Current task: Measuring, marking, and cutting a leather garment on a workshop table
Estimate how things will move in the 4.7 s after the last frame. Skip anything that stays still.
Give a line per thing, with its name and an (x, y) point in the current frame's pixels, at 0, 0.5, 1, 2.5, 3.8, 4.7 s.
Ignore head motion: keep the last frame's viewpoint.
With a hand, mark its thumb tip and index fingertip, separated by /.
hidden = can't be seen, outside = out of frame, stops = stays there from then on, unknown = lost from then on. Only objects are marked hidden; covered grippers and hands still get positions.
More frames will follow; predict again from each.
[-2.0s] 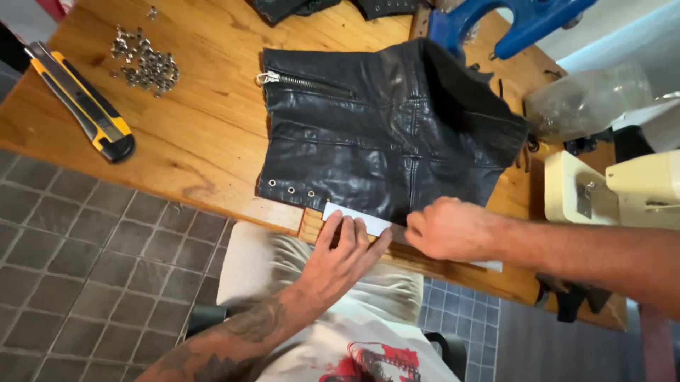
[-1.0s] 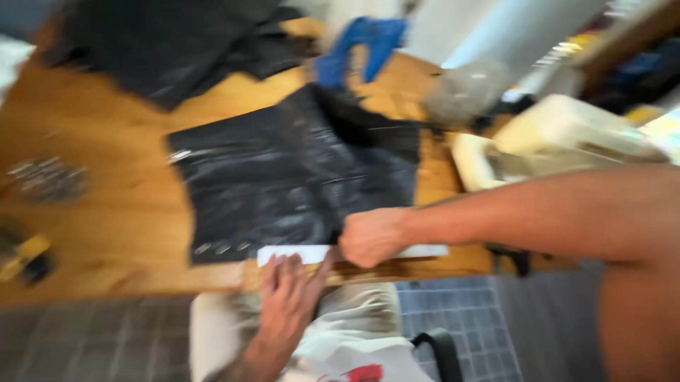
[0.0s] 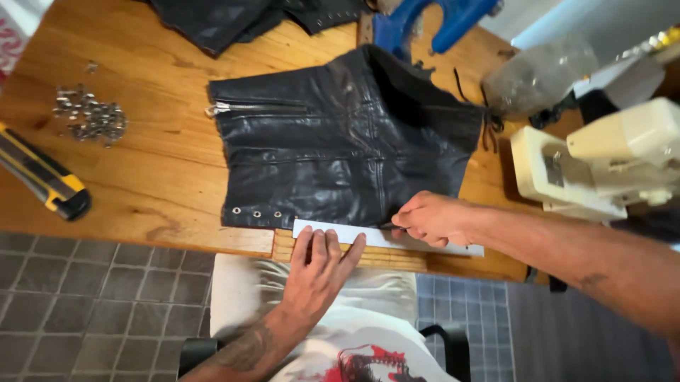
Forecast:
metal ruler: (387, 238) (393, 241) (400, 243) (396, 239) (416, 243) (414, 239)
blue-handled thread snips: (399, 229) (444, 255) (450, 260) (450, 256) (469, 261) (466, 256)
left hand: (332, 246)/(361, 235) (337, 246)/(366, 237) (353, 254)/(373, 237) (369, 245)/(381, 234) (367, 243)/(388, 234) (374, 241)/(390, 230)
right hand: (396, 216)/(400, 236) (422, 260)/(429, 241) (432, 259)/(436, 242) (434, 252)/(438, 237) (451, 259)/(454, 244) (452, 257)/(453, 239)

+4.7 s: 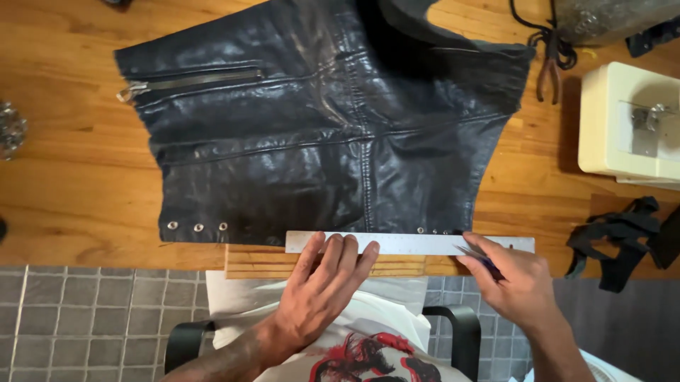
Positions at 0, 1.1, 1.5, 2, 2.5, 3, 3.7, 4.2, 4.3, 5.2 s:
metal ruler: (409, 244) (403, 246) (401, 245) (393, 246) (383, 253) (381, 253) (398, 254) (398, 256) (380, 251) (414, 254)
blue-handled thread snips: (481, 261) (415, 235) (404, 234) hidden hidden hidden hidden (415, 228) (413, 228) (402, 226)
left hand: (350, 256)/(371, 244) (353, 254)/(373, 243) (351, 252)/(372, 243) (345, 253)/(371, 243) (360, 273)/(367, 257) (354, 264)/(363, 248) (358, 272)/(375, 248) (355, 274)/(374, 250) (355, 275)/(372, 249) (358, 267)/(378, 251)
right hand: (463, 260)/(468, 236) (413, 247)/(416, 224) (407, 242)/(409, 230) (421, 239)/(424, 242) (417, 235)/(412, 229) (426, 228)/(416, 221) (410, 228)/(416, 229) (405, 234)/(409, 240) (408, 245)/(415, 247) (402, 219)/(419, 241)

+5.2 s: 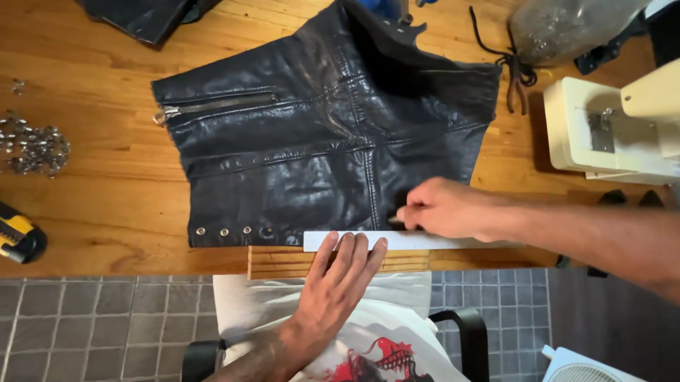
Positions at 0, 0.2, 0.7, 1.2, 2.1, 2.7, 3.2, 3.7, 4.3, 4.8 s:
blue-handled thread snips: (398, 220) (444, 191) (456, 266) (452, 263) (453, 263) (462, 260) (432, 233) (420, 230) hidden hidden
left hand: (363, 257)/(380, 241) (366, 253)/(381, 239) (370, 257)/(383, 240) (370, 251)/(384, 238) (351, 247)/(388, 237) (356, 243)/(391, 234) (359, 247)/(391, 235) (357, 246)/(391, 235) (355, 244)/(391, 236) (359, 249)/(390, 239)
right hand: (398, 214)/(415, 232) (440, 189)/(440, 215) (460, 251)/(446, 242) (456, 249)/(442, 240) (458, 249)/(442, 241) (452, 255)/(444, 240) (431, 243)/(421, 219) (426, 237)/(422, 225) (426, 236)/(423, 225) (435, 241)/(423, 231)

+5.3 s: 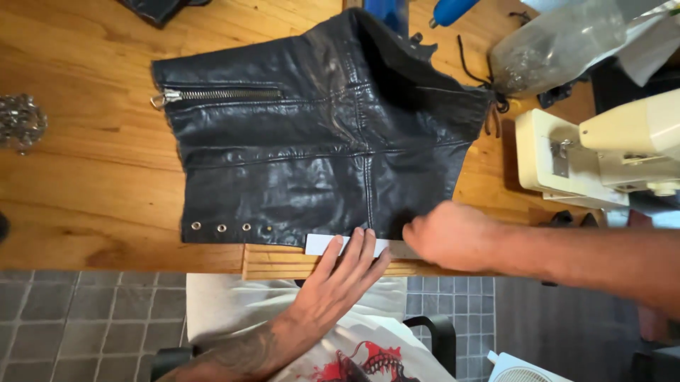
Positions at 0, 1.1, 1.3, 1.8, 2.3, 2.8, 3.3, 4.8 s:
metal ruler: (404, 249) (400, 245) (396, 243) (392, 245) (397, 245) (377, 248) (464, 190) (447, 166)
blue-handled thread snips: hidden hidden hidden hidden (429, 234) (442, 255) (508, 225) hidden
left hand: (364, 276)/(387, 249) (363, 276)/(384, 252) (375, 275)/(386, 251) (366, 273)/(386, 251) (368, 272)/(389, 248) (366, 272)/(391, 251) (343, 271)/(344, 257) unknown
right hand: (431, 241)/(429, 241) (407, 237)/(419, 238) (415, 245)/(416, 247) (416, 242)/(420, 240) (416, 230)/(426, 244) (416, 280)/(420, 241) (484, 218)/(501, 234) unknown

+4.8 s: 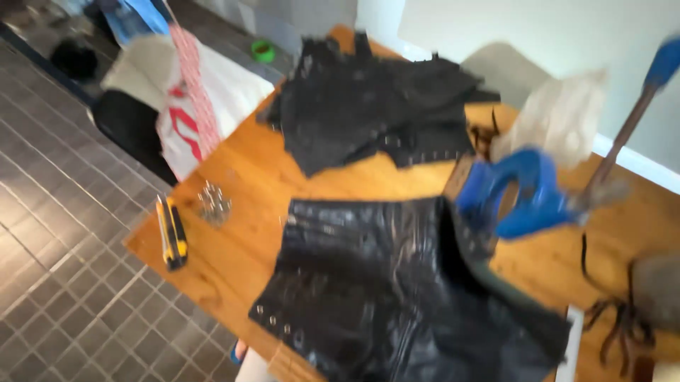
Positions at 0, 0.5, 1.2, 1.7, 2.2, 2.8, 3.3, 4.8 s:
blue-handled thread snips: hidden hidden outside outside outside outside (368, 345) (386, 360)
black leather garment with zipper: (404, 297) (404, 297) (404, 297) (407, 296) (414, 296) (413, 292) (411, 294) (417, 287)

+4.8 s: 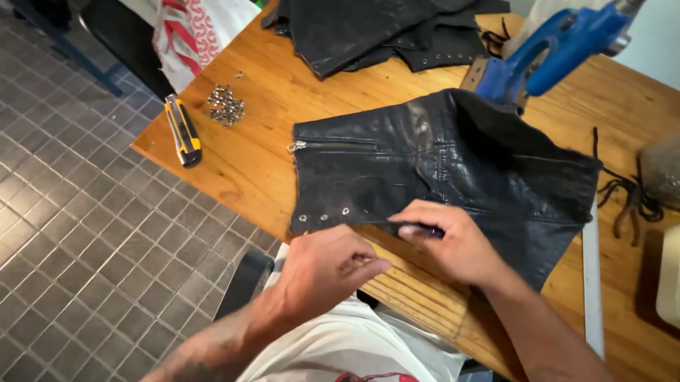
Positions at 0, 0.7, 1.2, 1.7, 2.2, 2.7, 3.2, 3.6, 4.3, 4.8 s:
blue-handled thread snips: (427, 229) (435, 228) (396, 285) (455, 212) (455, 201) (419, 234) (415, 235) (413, 236) (402, 229) (412, 231)
left hand: (385, 259)/(378, 251) (396, 225)/(386, 215) (368, 243)/(366, 245) (379, 210)/(379, 195) (393, 210)/(396, 196) (384, 233)/(385, 231) (383, 232)/(384, 225) (385, 234)/(386, 226) (378, 221)/(379, 234) (378, 224)/(379, 233)
right hand: (399, 232)/(389, 228) (406, 242)/(404, 230) (380, 268)/(386, 254) (441, 215)/(426, 201) (443, 212)/(451, 181) (410, 239)/(415, 217) (407, 241)/(415, 219) (406, 240)/(414, 222) (404, 236)/(405, 223) (411, 240)/(410, 224)

